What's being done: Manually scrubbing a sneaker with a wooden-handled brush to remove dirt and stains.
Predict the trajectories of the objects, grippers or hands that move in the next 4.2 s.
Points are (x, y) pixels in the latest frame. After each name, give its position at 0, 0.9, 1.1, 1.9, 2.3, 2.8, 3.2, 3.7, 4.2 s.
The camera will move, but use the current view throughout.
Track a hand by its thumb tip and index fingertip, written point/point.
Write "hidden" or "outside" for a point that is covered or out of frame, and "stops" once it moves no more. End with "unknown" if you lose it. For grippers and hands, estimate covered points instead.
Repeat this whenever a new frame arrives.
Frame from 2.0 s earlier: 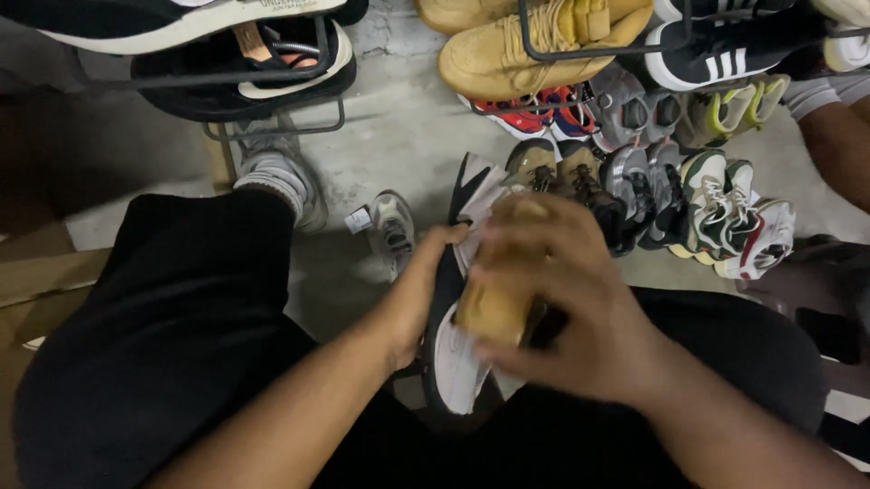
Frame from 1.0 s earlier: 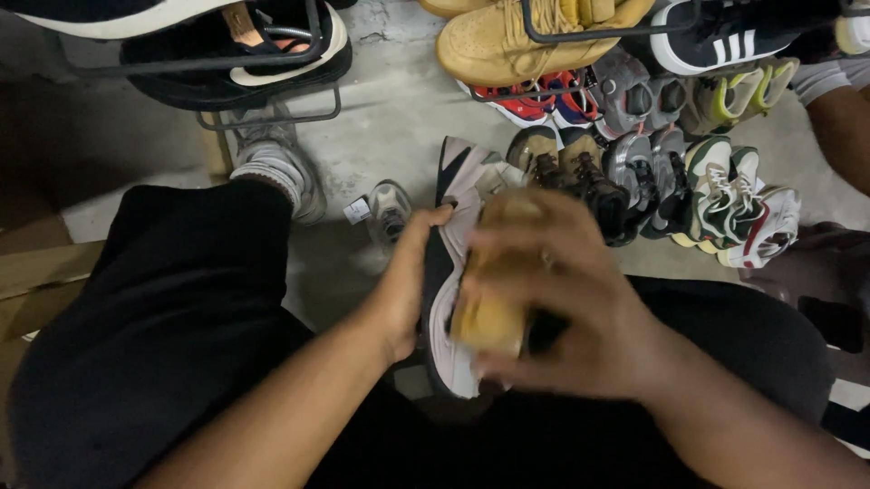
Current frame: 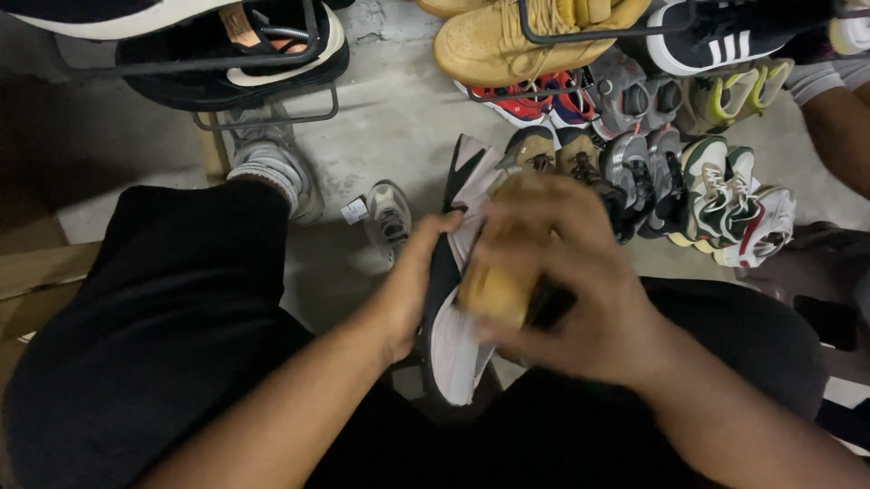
white and lilac sneaker: (459, 269) (453, 254) (461, 253) (453, 249) (456, 248) (466, 206) (505, 199) (520, 204) (505, 295)
wooden shoe brush: (508, 258) (490, 300) (521, 244) (490, 300) (491, 297) (579, 155) (570, 158) (610, 120) (542, 183)
left hand: (451, 215)/(496, 241) (430, 205)/(484, 235) (434, 203)/(487, 219) (423, 196)/(485, 229) (437, 203)/(485, 236) (443, 201)/(450, 199) (510, 266)/(486, 191) (477, 250)/(489, 231) (470, 224)/(487, 256)
right hand: (474, 338)/(481, 261) (478, 392)/(468, 318) (480, 317)/(494, 241) (476, 394)/(469, 322) (474, 391)/(464, 315) (602, 137)/(582, 108) (570, 120)/(514, 134) (565, 128)/(571, 112) (506, 201)/(521, 155)

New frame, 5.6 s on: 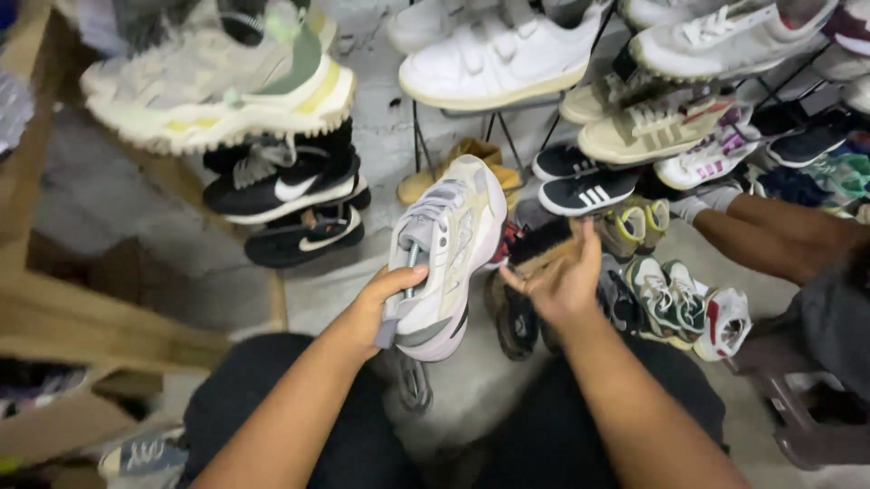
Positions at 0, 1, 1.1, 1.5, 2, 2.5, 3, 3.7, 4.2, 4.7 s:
white and lilac sneaker: (446, 258) (470, 329) (473, 320) (471, 266) (436, 252) (403, 247) (419, 238) (431, 240) (598, 321) (662, 423)
wooden shoe brush: (546, 249) (553, 211) (562, 211) (578, 207) (534, 231) (482, 236) (491, 230) (509, 222) (772, 408) outside
left hand: (438, 265)/(437, 253) (423, 278)/(449, 296) (424, 269)/(456, 289) (384, 254)/(412, 246) (428, 256)/(421, 247) (399, 238)/(382, 235) (421, 231)/(406, 237) (431, 240)/(428, 235) (607, 325)/(594, 307) (683, 443)/(649, 395)
right hand: (592, 212)/(545, 219) (582, 195)/(552, 191) (596, 194)/(560, 192) (613, 200)/(580, 189) (541, 243)/(537, 213) (462, 254)/(482, 219) (463, 251)/(482, 212) (480, 244)/(500, 206) (722, 402)/(769, 373) outside

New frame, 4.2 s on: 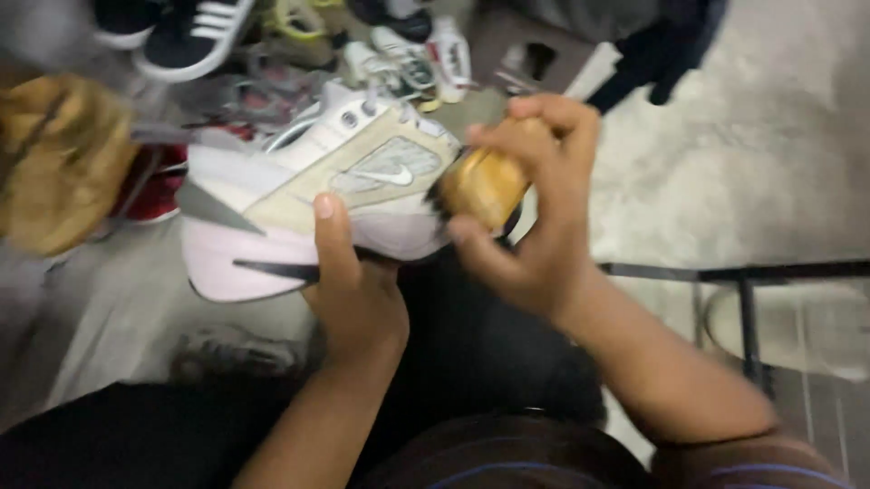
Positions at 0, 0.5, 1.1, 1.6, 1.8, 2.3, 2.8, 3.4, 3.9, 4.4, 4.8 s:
white and lilac sneaker: (324, 194) (450, 237) (413, 248) (280, 287) (119, 345) outside outside outside outside outside outside
wooden shoe brush: (492, 177) (597, 257) (566, 220) (402, 271) (189, 246) outside outside (38, 182) (17, 196) (11, 158) (31, 157)
left hand: (323, 202)/(318, 174) (472, 247)/(427, 217) (425, 260)/(379, 233) (287, 312)/(256, 267) (114, 372)/(89, 319) outside outside outside outside outside outside
right hand: (448, 217)/(470, 134) (546, 297)/(582, 229) (522, 257)/(557, 195) (350, 339)/(364, 254) (161, 309)/(135, 219) outside outside (37, 231)/outside (19, 251)/outside outside (17, 197)/(16, 135)

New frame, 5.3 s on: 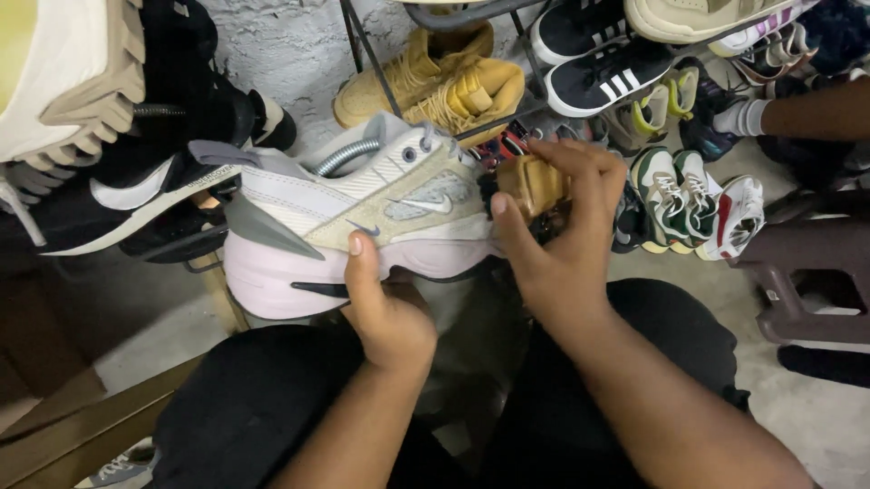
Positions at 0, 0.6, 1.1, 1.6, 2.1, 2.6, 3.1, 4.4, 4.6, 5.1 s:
white and lilac sneaker: (357, 217) (360, 224) (373, 222) (370, 224) (377, 227) (380, 228) (382, 229) (397, 232) (411, 233) (424, 235)
wooden shoe brush: (530, 186) (502, 225) (515, 215) (530, 193) (531, 195) (525, 203) (521, 213) (529, 219) (552, 192) (566, 184)
left hand: (360, 240)/(334, 187) (369, 244)/(375, 197) (389, 244)/(358, 195) (385, 246)/(344, 195) (397, 249)/(348, 197) (402, 251)/(356, 200) (404, 252)/(370, 208) (430, 267)/(404, 233) (439, 262)/(410, 224) (460, 263)/(437, 224)
right hand: (500, 202)/(527, 152) (462, 262)/(500, 189) (469, 242)/(513, 177) (489, 213)/(535, 161) (490, 217)/(538, 163) (478, 235)/(534, 179) (470, 252)/(521, 190) (471, 272)/(528, 205) (506, 231)/(569, 172) (523, 213)/(579, 158)

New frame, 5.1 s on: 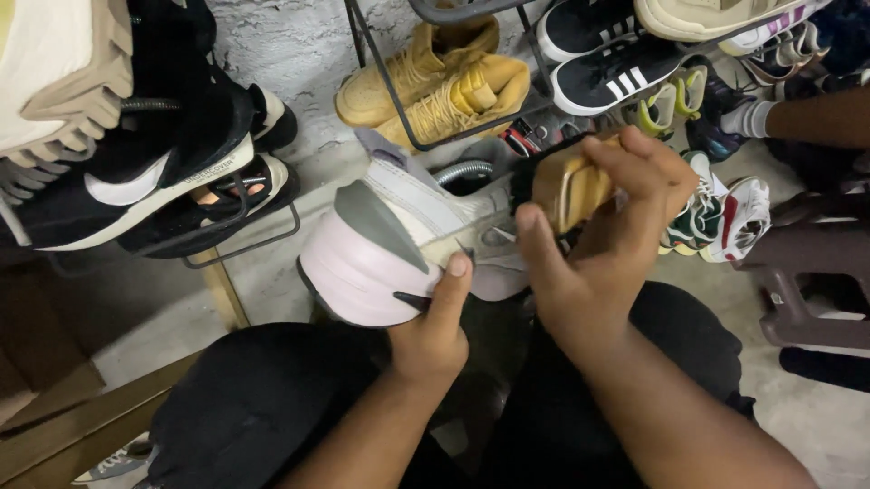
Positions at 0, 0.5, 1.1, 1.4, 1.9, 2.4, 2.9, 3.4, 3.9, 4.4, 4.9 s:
white and lilac sneaker: (424, 234) (414, 226) (384, 224) (382, 224) (352, 218) (334, 212) (330, 213) (341, 211) (349, 214) stops
wooden shoe brush: (571, 183) (553, 193) (520, 210) (514, 214) (504, 213) (500, 214) (508, 202) (530, 183) (529, 186) (529, 191) (519, 204)
left hand: (460, 262)/(438, 222) (448, 262)/(431, 239) (404, 248)/(384, 205) (397, 246)/(379, 201) (347, 239)/(364, 177) (321, 236)/(335, 173) (320, 237)/(330, 171) (336, 236)/(322, 172) (349, 238)/(320, 177) (353, 238)/(320, 182) (350, 238)/(332, 183)
right hand: (527, 213)/(586, 157) (502, 227)/(565, 167) (458, 257)/(509, 204) (458, 264)/(506, 198) (459, 253)/(503, 186) (454, 255)/(492, 193) (475, 230)/(507, 170) (493, 202)/(526, 153) (494, 202)/(533, 157) (487, 217)/(529, 160) (473, 235)/(519, 175)

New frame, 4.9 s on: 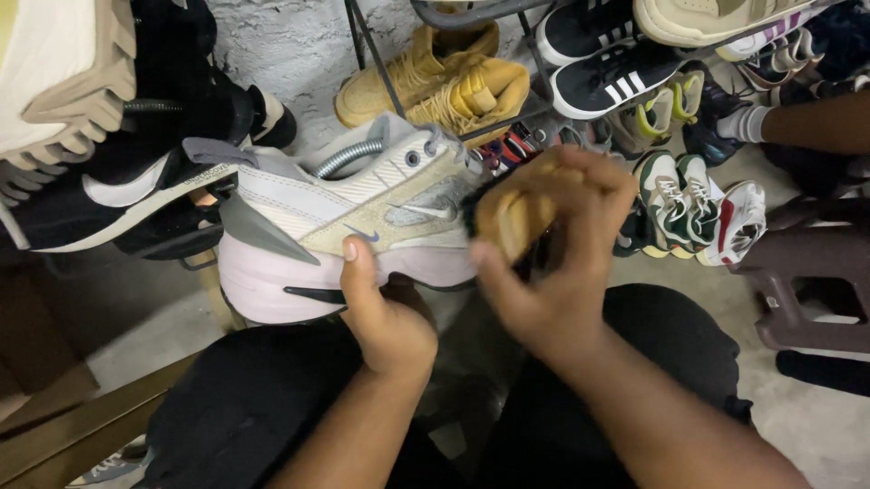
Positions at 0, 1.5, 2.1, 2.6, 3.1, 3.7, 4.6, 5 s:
white and lilac sneaker: (356, 221) (349, 225) (363, 208) (363, 296) (344, 378) (377, 371) (396, 347) (367, 327)
wooden shoe brush: (523, 211) (525, 215) (533, 208) (435, 355) (354, 468) (387, 464) (436, 347) (416, 374)
left hand: (353, 243)/(335, 187) (337, 249)/(369, 175) (286, 176)/(335, 125) (301, 230)/(358, 214) (322, 296)/(367, 310) (363, 296)/(406, 320) (382, 284)/(432, 280) (319, 270)/(384, 256)
right hand: (477, 242)/(524, 181) (482, 262)/(527, 193) (487, 253)/(529, 188) (400, 441)/(395, 391) outside outside (411, 422)/(399, 354) (396, 449)/(380, 384)

